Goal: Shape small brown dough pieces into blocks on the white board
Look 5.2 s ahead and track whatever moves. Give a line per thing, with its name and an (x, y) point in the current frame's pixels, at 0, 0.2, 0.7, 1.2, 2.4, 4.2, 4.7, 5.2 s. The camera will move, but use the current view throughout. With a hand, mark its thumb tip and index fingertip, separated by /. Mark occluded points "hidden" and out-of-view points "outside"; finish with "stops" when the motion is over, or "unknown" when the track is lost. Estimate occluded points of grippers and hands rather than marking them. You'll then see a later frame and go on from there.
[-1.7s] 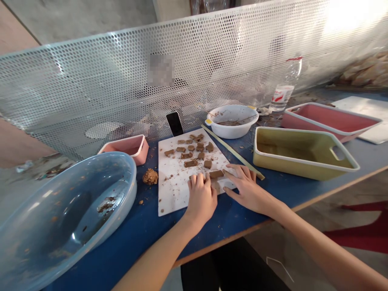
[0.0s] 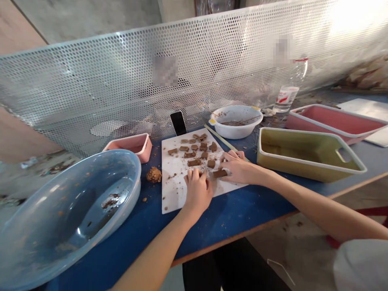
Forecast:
long brown dough block: (219, 174) (219, 174) (220, 174) (220, 174) (200, 167) (211, 185) stops
left hand: (204, 179)/(208, 173) (204, 179)/(208, 173) (206, 179)/(209, 176) (205, 180)/(209, 177) (169, 163)/(170, 154) (216, 190)/(211, 178) (214, 189)/(211, 181) (211, 188)/(212, 185)
right hand: (221, 178)/(220, 173) (221, 177)/(221, 173) (220, 177)/(219, 172) (219, 177)/(221, 173) (200, 171)/(202, 167) unknown

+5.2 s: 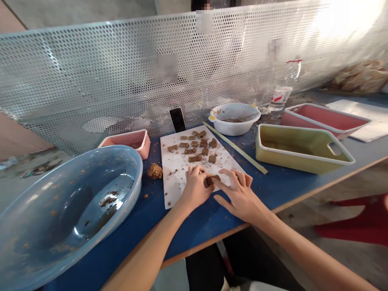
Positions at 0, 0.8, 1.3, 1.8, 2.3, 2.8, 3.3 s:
left hand: (212, 183)/(214, 180) (212, 182)/(215, 180) (212, 182)/(214, 180) (212, 183)/(213, 175) (213, 182)/(211, 168) stops
right hand: (217, 194)/(212, 180) (217, 193)/(212, 180) (217, 191)/(212, 179) (216, 193)/(211, 177) (218, 188)/(215, 174) (217, 188)/(215, 175) (223, 183)/(221, 173)

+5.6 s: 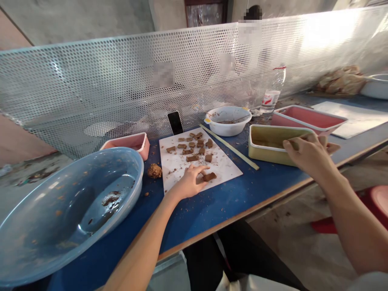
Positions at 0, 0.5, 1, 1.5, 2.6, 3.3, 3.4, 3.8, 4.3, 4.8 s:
small brown dough cube: (209, 158) (209, 158) (209, 158) (209, 158) (209, 166) hidden hidden hidden hidden hidden
left hand: (206, 183)/(211, 169) (208, 182)/(209, 171) (209, 182)/(206, 161) (206, 178)/(204, 158) (205, 175)/(203, 158) (202, 178)/(198, 156) (200, 178)/(197, 156) (196, 177)/(195, 157) stops

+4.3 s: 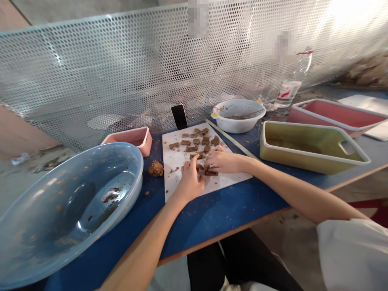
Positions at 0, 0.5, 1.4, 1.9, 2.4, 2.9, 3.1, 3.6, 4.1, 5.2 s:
left hand: (199, 177)/(200, 156) (200, 177)/(201, 156) (204, 177)/(202, 157) (204, 177)/(202, 157) (204, 177)/(202, 157) (199, 175)/(200, 155) (199, 175)/(200, 155) (195, 175)/(205, 175) (196, 176)/(206, 175) (197, 176)/(205, 169)
right hand: (208, 168)/(208, 172) (209, 167)/(208, 172) (209, 167)/(207, 172) (207, 169)/(206, 172) (209, 168)/(207, 172) (209, 167)/(208, 171) (209, 167)/(208, 171) (209, 167)/(208, 169) (208, 167)/(208, 169) (214, 164)/(213, 162)

